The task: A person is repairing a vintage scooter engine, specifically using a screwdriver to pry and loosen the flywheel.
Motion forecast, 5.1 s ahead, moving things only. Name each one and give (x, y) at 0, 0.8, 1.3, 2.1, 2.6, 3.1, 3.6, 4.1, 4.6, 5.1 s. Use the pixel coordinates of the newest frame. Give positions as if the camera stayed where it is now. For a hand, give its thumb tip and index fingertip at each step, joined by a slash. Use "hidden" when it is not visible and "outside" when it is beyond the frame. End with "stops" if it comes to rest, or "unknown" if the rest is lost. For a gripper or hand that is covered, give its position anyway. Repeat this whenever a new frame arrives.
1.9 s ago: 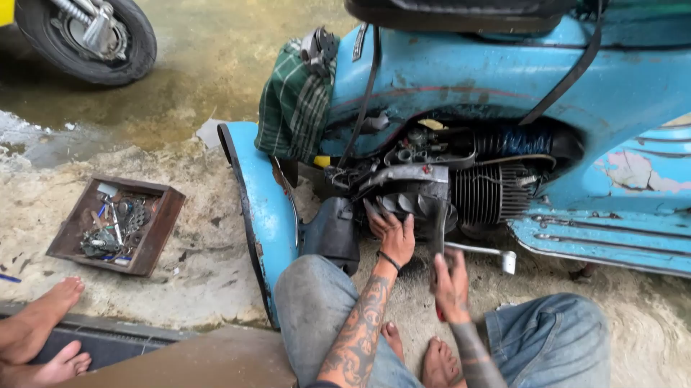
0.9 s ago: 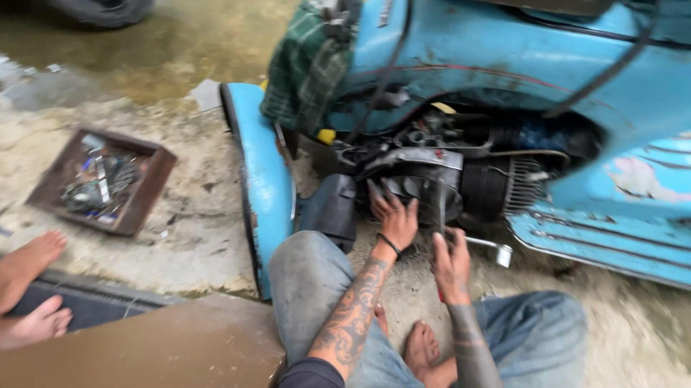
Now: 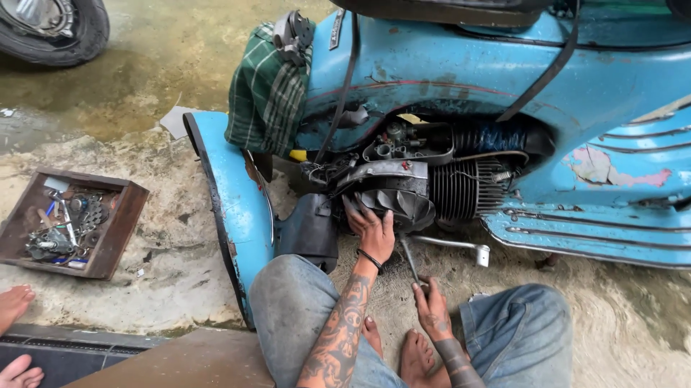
red-handled wire brush: (418, 285) (426, 272) (433, 277) (422, 251) (428, 290) (427, 315) (418, 335) (419, 357) (431, 363) (441, 370)
finned metal flywheel: (394, 207) (393, 210) (399, 211) (392, 209) (394, 211) (397, 214) (395, 224) (392, 218) (395, 224) (396, 230)
left hand: (390, 212)/(356, 195) (410, 222)/(422, 197) (400, 212)/(370, 188) (387, 209)/(359, 195) (390, 209)/(364, 192) (405, 238)/(378, 205) (423, 261)/(405, 217) (411, 273)/(411, 246) (412, 260)/(409, 251) (381, 232)/(352, 214)
right hand: (415, 285)/(416, 280) (426, 272)/(426, 271) (432, 277)/(432, 271) (424, 258)/(419, 251) (425, 292)/(425, 293) (419, 311)/(421, 304) (411, 335)/(414, 326) (409, 361)/(416, 345) (424, 370)/(429, 352) (438, 377)/(440, 361)

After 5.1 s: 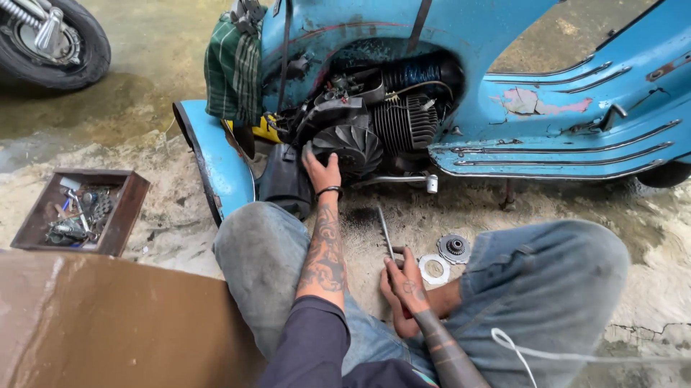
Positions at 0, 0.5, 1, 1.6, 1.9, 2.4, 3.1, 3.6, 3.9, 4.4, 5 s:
red-handled wire brush: (391, 254) (397, 256) (397, 244) (378, 185) (367, 165) (371, 164) (375, 163) (377, 168) (379, 164) (375, 151) (386, 189)
finned metal flywheel: (345, 152) (349, 143) (346, 142) (344, 142) (339, 140) (339, 136) (335, 131) (335, 137) (339, 134) (340, 133) (344, 138)
left hand: (332, 153)/(308, 142) (331, 134)/(307, 143) (336, 129)/(308, 143) (334, 130)/(310, 147) (336, 127)/(311, 143) (343, 126)/(312, 139) (341, 116)/(310, 131) (342, 126)/(310, 137) (343, 123)/(312, 138) (343, 121)/(313, 136) (341, 127)/(314, 143)
right hand: (387, 258)/(390, 250) (396, 252)/(395, 248) (392, 244)/(396, 238) (371, 196)/(384, 173) (368, 182)/(369, 156) (375, 182)/(371, 156) (379, 181)/(376, 154) (378, 180)/(377, 153) (384, 182)/(378, 156) (380, 166)/(374, 138) (389, 201)/(383, 178)

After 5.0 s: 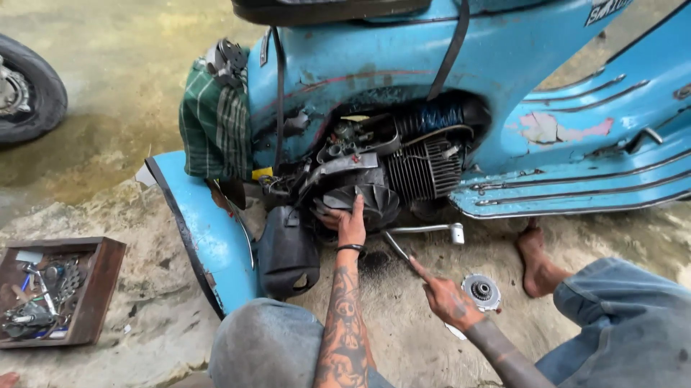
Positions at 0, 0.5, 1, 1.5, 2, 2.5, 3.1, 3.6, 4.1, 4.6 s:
red-handled wire brush: (419, 269) (404, 205) (465, 164) (416, 183) (392, 187) (470, 182) (427, 180) (380, 186) (435, 186) (395, 185)
left hand: (357, 197)/(322, 209) (348, 196)/(320, 204) (349, 200)/(321, 205) (349, 201)/(324, 206) (351, 206)/(347, 203) (350, 203)/(326, 209) (352, 202)/(333, 207) (349, 202)/(331, 207) (346, 203)/(319, 209) (346, 205)/(328, 211)
right hand: (425, 285)/(413, 254) (411, 220)/(397, 202) (481, 176)/(476, 180) (424, 183)/(410, 181) (402, 196)/(382, 187) (482, 189)/(471, 183) (438, 189)/(421, 177) (383, 187)/(378, 186) (442, 187)/(433, 185) (402, 186)/(395, 185)

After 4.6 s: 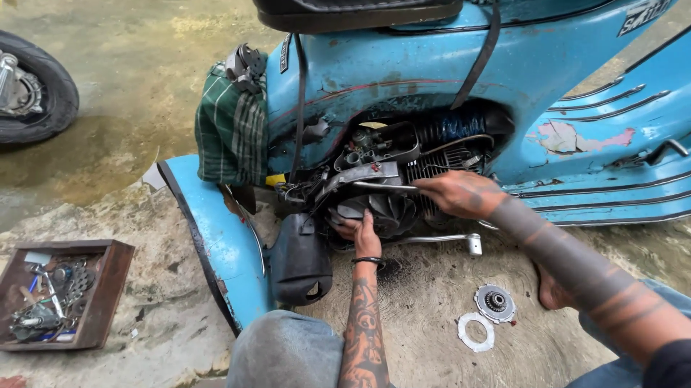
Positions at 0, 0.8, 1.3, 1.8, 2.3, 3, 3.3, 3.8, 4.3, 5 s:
red-handled wire brush: (417, 190) (397, 193) (429, 191) (412, 191) (406, 190) (430, 191) (378, 201) (416, 192) (424, 192) (406, 199)
right hand: (424, 191)/(416, 190) (398, 193)/(394, 191) (441, 202)/(425, 191) (416, 194)/(405, 188) (412, 193)/(404, 195) (433, 191)/(431, 191) (386, 204)/(379, 199) (421, 198)/(416, 197) (427, 194)/(422, 197) (417, 210)/(406, 200)

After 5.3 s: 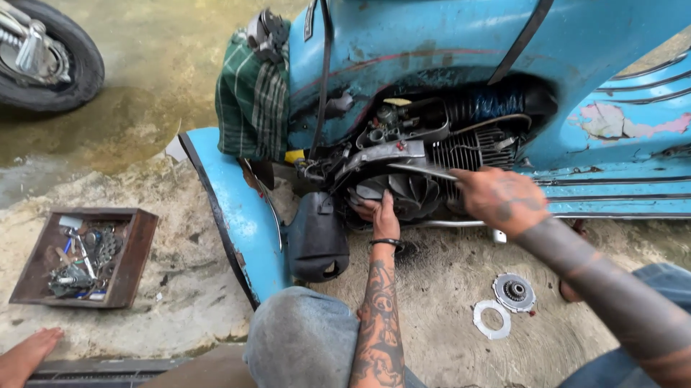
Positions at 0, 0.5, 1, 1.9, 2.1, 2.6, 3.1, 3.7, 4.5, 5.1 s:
red-handled wire brush: (456, 179) (473, 177) (485, 182) (469, 181) (476, 177) (484, 184) (468, 179) (469, 187) (490, 179) (457, 174)
right hand: (464, 184)/(456, 178) (482, 184)/(468, 173) (495, 197)/(485, 191) (484, 196)/(467, 190) (481, 182)/(469, 181) (492, 186)/(484, 186) (480, 195)/(469, 183) (475, 192)/(469, 192) (501, 185)/(492, 183) (468, 179)/(454, 173)

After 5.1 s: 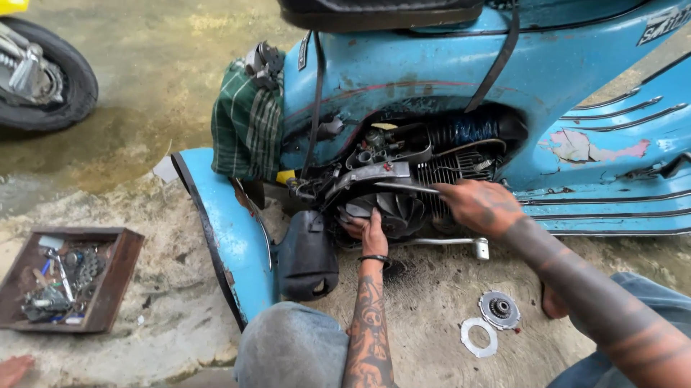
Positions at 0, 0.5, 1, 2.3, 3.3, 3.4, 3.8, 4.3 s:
red-handled wire brush: (438, 192) (469, 222) (418, 198) (428, 195) (435, 213) (440, 214) (451, 210) (451, 192)
right hand: (448, 196)/(435, 191) (480, 241)/(470, 225) (421, 206)/(426, 184) (440, 197)/(452, 191) (436, 228)/(446, 216) (444, 231)/(446, 217) (467, 229)/(468, 212) (473, 203)/(475, 186)

